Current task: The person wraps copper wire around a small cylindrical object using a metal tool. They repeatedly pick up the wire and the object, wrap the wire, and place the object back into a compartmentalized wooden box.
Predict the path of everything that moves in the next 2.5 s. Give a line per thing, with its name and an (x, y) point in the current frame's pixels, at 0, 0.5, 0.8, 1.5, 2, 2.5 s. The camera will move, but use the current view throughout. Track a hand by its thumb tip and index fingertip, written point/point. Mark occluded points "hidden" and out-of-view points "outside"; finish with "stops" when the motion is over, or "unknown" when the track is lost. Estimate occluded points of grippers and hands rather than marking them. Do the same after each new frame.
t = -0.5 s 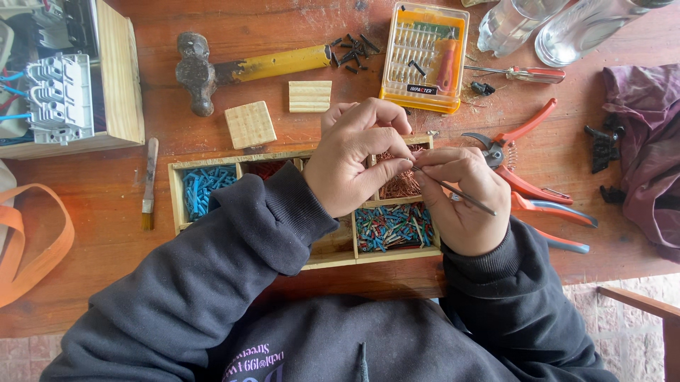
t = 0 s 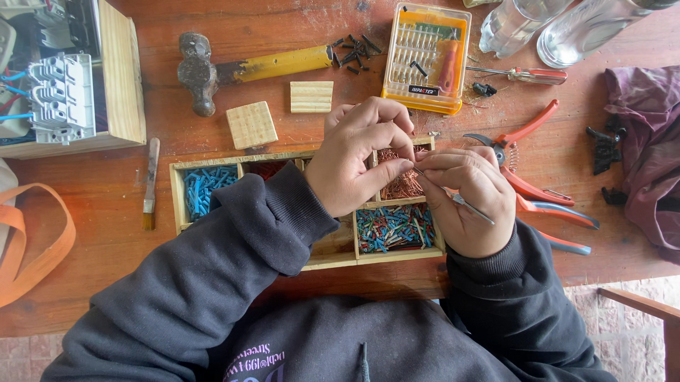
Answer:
metal tweezers: (456, 197) (473, 188) (478, 191) (480, 190) (489, 185) (470, 188)
small piece of insulated wire: (414, 167) (412, 160) (410, 157) (357, 163) (329, 180) (305, 194)
left hand: (414, 161)/(412, 160) (410, 158)/(407, 157) (406, 154)/(404, 158) (350, 166)/(346, 167) (324, 182)/(316, 186) (305, 193)/(297, 197)
right hand: (414, 173)/(428, 180) (427, 176)/(441, 173) (431, 176)/(446, 176) (433, 175)/(447, 174) (453, 167)/(467, 166) (445, 173)/(449, 168)

